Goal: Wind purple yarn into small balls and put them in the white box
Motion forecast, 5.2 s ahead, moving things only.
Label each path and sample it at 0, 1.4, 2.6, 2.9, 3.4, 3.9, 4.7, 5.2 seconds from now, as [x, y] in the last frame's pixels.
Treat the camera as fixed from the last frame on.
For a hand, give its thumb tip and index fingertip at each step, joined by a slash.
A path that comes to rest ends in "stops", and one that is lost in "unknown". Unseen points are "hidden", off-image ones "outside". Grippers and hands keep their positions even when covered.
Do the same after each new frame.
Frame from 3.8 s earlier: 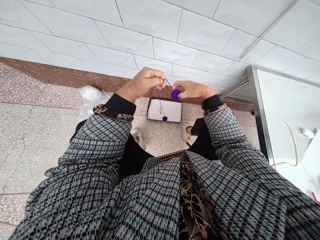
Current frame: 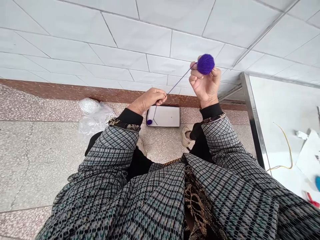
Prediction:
purple yarn ball: [206, 64] [201, 63] [178, 73] [173, 76] [175, 79] [165, 108] [195, 62] [173, 84]
purple yarn ball: [150, 122] [150, 122] [150, 120] [150, 114] [154, 112] [161, 112] [173, 113] [171, 112]
left hand: [164, 101]/[161, 103] [167, 95]/[165, 96] [160, 97]/[161, 100] [165, 101]/[165, 104] [158, 95]/[159, 98] [158, 97]/[159, 100] [167, 97]/[165, 101] [155, 92]/[157, 96]
right hand: [190, 62]/[188, 61] [204, 57]/[200, 67] unknown

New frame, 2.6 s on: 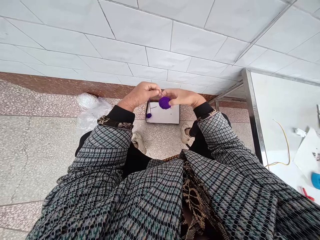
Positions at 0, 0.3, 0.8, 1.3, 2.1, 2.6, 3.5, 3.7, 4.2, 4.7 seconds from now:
purple yarn ball: [178, 68] [173, 70] [175, 74] [164, 103] [196, 56] [173, 79] [193, 60] [196, 57] [166, 101] hidden
purple yarn ball: [149, 115] [149, 110] [153, 107] [160, 108] [173, 109] [171, 108] [171, 108] [171, 108] [170, 113] [168, 119]
left hand: [160, 93]/[160, 96] [164, 97]/[165, 100] [157, 91]/[158, 94] [158, 92]/[158, 95] [166, 93]/[165, 96] [154, 87]/[156, 91] [161, 87]/[159, 87] [160, 86]/[158, 87] [157, 92]/[157, 96] [158, 94]/[157, 97]

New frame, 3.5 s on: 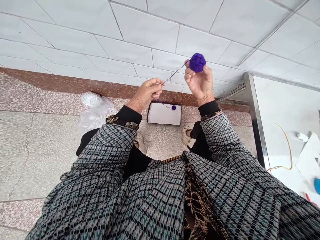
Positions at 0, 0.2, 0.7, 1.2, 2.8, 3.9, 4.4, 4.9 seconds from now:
purple yarn ball: [198, 63] [200, 60] [169, 102] hidden [170, 100] [249, 56] [211, 56] [193, 64]
purple yarn ball: [174, 107] [174, 107] [172, 113] [171, 119] [153, 119] [153, 122] stops
left hand: [164, 88]/[163, 87] [164, 87]/[162, 88] [160, 93]/[160, 96] [161, 95]/[161, 98] [157, 91]/[158, 95] [151, 96]/[152, 98] [157, 111]/[157, 114] [154, 105]/[154, 105]
right hand: [186, 60]/[183, 63] [199, 53]/[193, 60] [170, 105]/[167, 96] unknown

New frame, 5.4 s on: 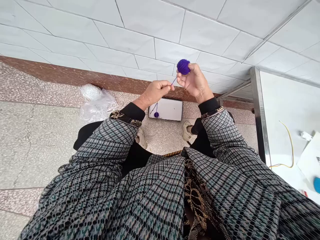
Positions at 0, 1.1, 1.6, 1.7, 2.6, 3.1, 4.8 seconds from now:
purple yarn ball: [183, 67] [177, 96] [191, 70] [185, 63] [172, 101] [210, 67] [191, 56]
left hand: [170, 88]/[173, 91] [164, 92]/[160, 96] [164, 89]/[164, 91] [168, 96]/[168, 99] [164, 95]/[164, 99] [165, 83]/[162, 83] [162, 86]/[162, 91]
right hand: [181, 57]/[184, 65] [176, 96]/[172, 92] [189, 66]/[184, 66] [182, 61]/[185, 64] [171, 103]/[171, 92] [219, 69]/[203, 58] [189, 56]/[189, 56]

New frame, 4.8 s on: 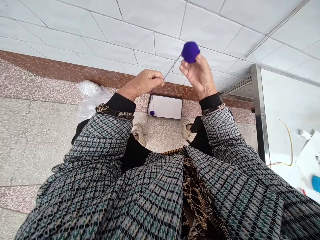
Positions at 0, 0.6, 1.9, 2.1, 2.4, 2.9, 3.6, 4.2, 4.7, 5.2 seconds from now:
purple yarn ball: [190, 52] [179, 94] [170, 95] [193, 52] [177, 72] [189, 52] [190, 52] [168, 88] [167, 92] [170, 86]
purple yarn ball: [152, 113] [152, 113] [151, 104] [153, 101] [155, 98] [155, 104] [160, 98] stops
left hand: [161, 83]/[161, 88] [162, 81]/[163, 84] [162, 80]/[162, 83] [165, 87]/[165, 90] [170, 97]/[169, 101] [167, 90]/[166, 93] [167, 92]/[166, 95] [158, 77]/[159, 81] [162, 82]/[162, 86] [167, 91]/[165, 94]
right hand: [189, 52]/[188, 52] [183, 99]/[178, 87] [170, 98]/[169, 85] [190, 53]/[189, 50] [175, 74]/[181, 67] [186, 48]/[190, 53] [188, 45]/[190, 52] [166, 89]/[169, 76] [165, 95]/[166, 84] [164, 87]/[170, 77]

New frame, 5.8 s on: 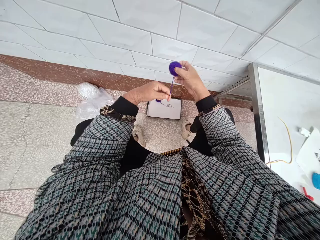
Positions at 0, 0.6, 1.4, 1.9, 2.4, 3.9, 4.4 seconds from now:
purple yarn ball: [175, 69] [223, 41] [244, 38] [234, 38] [176, 72] [171, 104] [169, 116]
right hand: [170, 61]/[179, 63] [232, 29]/[225, 44] [247, 41]/[243, 37] [239, 36]/[235, 40] [169, 58]/[174, 69] [175, 102]/[171, 99] [152, 81]/[149, 83]

